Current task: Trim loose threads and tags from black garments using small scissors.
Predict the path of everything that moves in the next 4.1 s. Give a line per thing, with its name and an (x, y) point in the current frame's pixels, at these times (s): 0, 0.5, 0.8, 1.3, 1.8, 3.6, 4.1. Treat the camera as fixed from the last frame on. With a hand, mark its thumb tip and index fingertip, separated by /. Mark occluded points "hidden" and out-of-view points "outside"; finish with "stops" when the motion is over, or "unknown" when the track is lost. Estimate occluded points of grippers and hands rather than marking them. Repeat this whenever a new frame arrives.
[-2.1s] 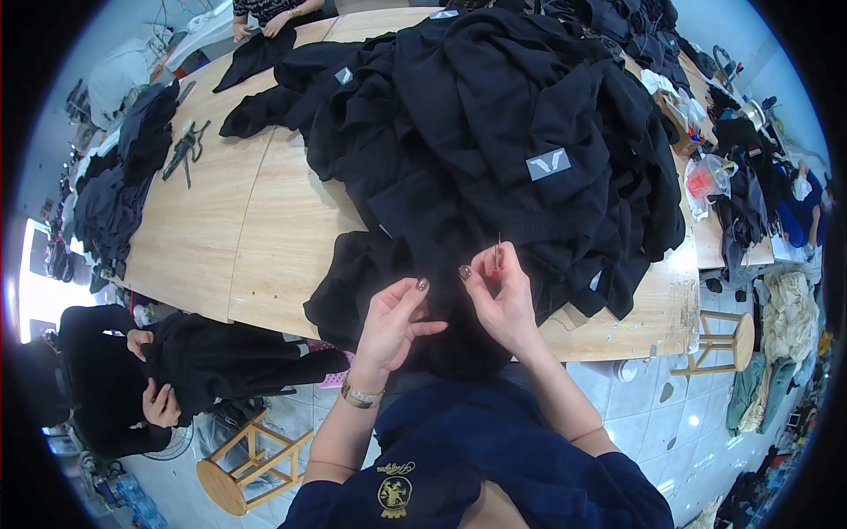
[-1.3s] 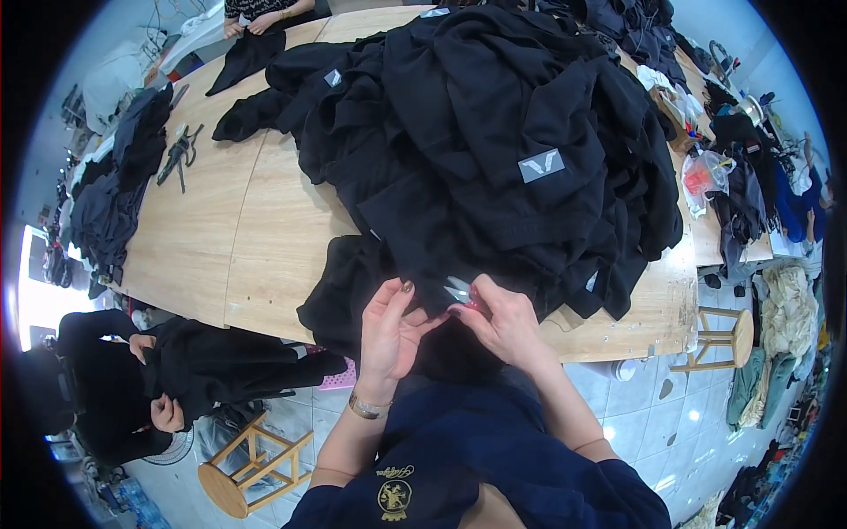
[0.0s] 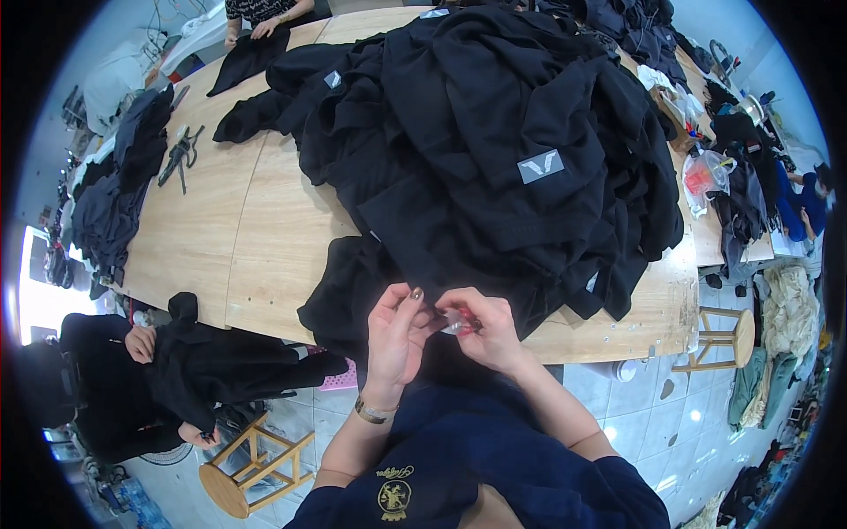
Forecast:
small red thread snips: (459, 323) (459, 300) (454, 301) (465, 291) (451, 322) (448, 320) (462, 298)
left hand: (409, 296)/(416, 292) (403, 291)/(408, 287) (406, 292)/(410, 290) (407, 292)/(412, 289) (421, 299)/(421, 298) (426, 303)/(419, 303) (402, 292)/(406, 288)
right hand: (450, 321)/(443, 301) (450, 311)/(463, 302) (449, 312)/(464, 305) (453, 306)/(468, 299) (460, 313)/(453, 292) (461, 310)/(455, 296) (452, 309)/(464, 308)

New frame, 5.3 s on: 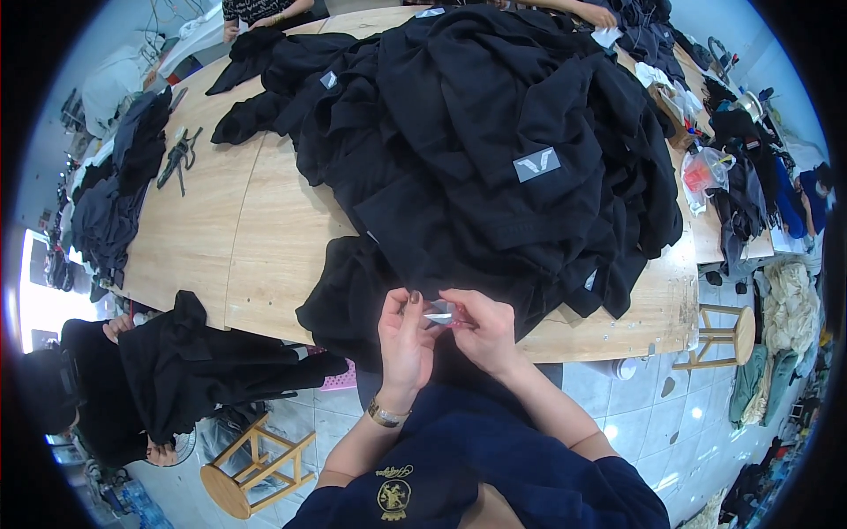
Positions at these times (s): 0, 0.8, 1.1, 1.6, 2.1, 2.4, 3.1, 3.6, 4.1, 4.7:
small red thread snips: (449, 313) (463, 292) (488, 277) (458, 305) (478, 296) (507, 270) (500, 248) (473, 283) (532, 236) (476, 298)
black garment: (389, 312) (390, 312) (391, 313) (390, 313) (391, 313) (399, 314) (414, 313) stops
left hand: (412, 297)/(416, 295) (425, 301)/(423, 302) (422, 298)/(419, 298) (418, 300)/(416, 298) (424, 302)/(421, 300) (427, 295)/(427, 284) (397, 259)/(411, 276) (427, 275)/(414, 280) (420, 275)/(412, 275) (422, 282)/(418, 275)
right hand: (448, 312)/(447, 293) (448, 303)/(450, 303) (470, 290)/(470, 296) (452, 316)/(467, 312) (453, 313)/(471, 298) (468, 294)/(489, 290) (471, 285)/(485, 270) (451, 301)/(472, 282) (490, 256)/(509, 259) (470, 310)/(487, 310)

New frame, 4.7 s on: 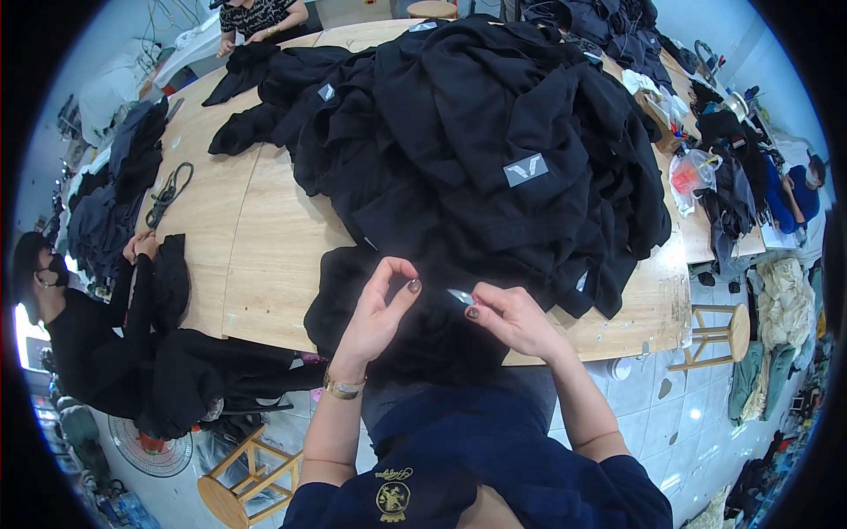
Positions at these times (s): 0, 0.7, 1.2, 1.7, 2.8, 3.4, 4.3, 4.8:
small red thread snips: (471, 300) (468, 308) (468, 304) (460, 307) (500, 261) (458, 295) (466, 266) (479, 254)
left hand: (419, 285)/(415, 279) (423, 287)/(419, 280) (427, 288)/(422, 279) (429, 286)/(415, 274) (414, 269)/(413, 269) (410, 266)/(407, 267) (397, 263)/(395, 259) (417, 289)/(410, 273)
right hand: (466, 311)/(482, 311) (466, 317)/(485, 313) (464, 314)/(484, 308) (461, 321)/(476, 309) (483, 266)/(486, 269) (454, 306)/(474, 305) (434, 308)/(452, 292) (444, 288)/(467, 278)

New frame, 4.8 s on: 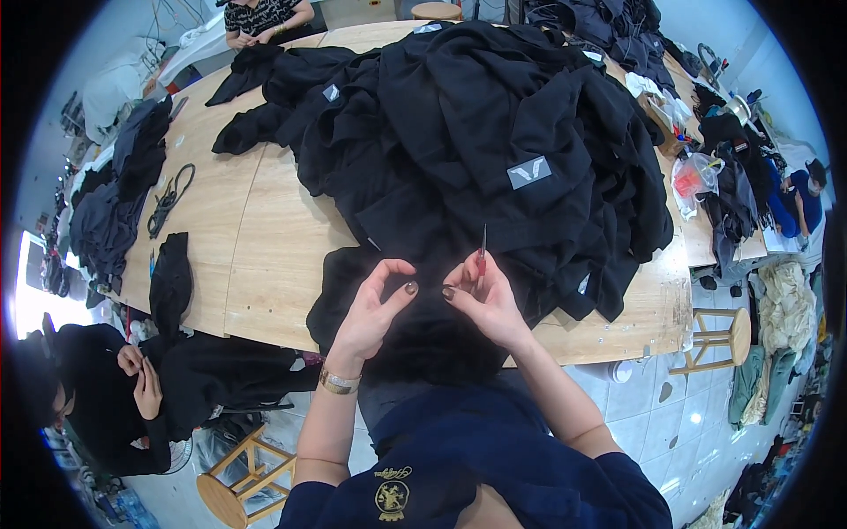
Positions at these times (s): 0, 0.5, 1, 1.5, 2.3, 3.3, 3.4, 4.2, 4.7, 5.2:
small red thread snips: (482, 255) (489, 271) (501, 252) (497, 271) (461, 297) (454, 305) stops
black garment: (410, 319) (411, 319) (411, 315) (423, 335) stops
left hand: (420, 290)/(413, 274) (411, 282)/(409, 270) (360, 261)/(351, 245) (402, 287)/(407, 270) (408, 289)/(414, 263) (401, 295)/(411, 263) (406, 300)/(414, 265) (410, 296)/(417, 265) stops
right hand: (446, 290)/(469, 279) (462, 282)/(471, 278) (464, 286)/(486, 279) (481, 285)/(497, 281) (453, 316)/(478, 296) (441, 323)/(469, 305) (441, 322)/(468, 306) (444, 317)/(475, 304) stops

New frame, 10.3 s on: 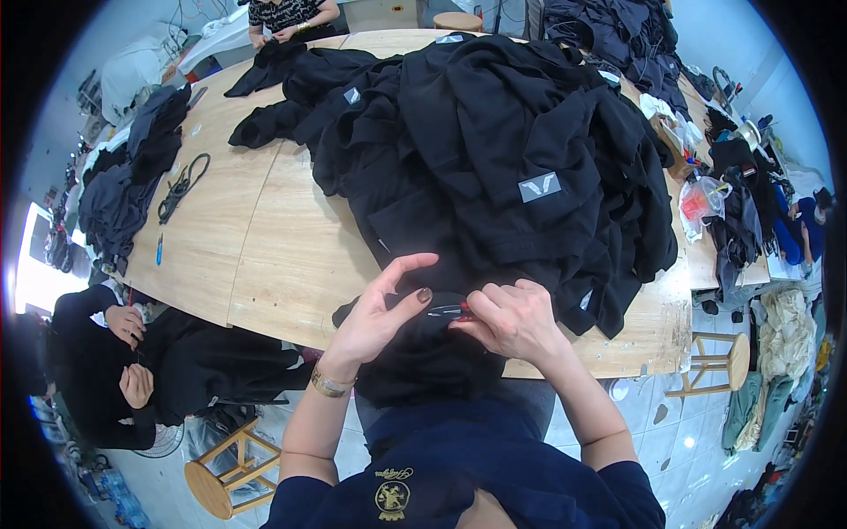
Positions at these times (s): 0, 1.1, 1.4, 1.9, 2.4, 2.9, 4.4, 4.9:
small red thread snips: hidden (455, 311) (455, 311) (455, 313) (503, 270) (492, 267) (492, 276) (462, 301)
left hand: (430, 294)/(436, 263) (431, 291)/(440, 262) (430, 291)/(438, 263) (431, 291)/(440, 262) (423, 286)/(435, 259) (392, 266)/(391, 233) (414, 276)/(411, 284) (416, 273)/(414, 286)

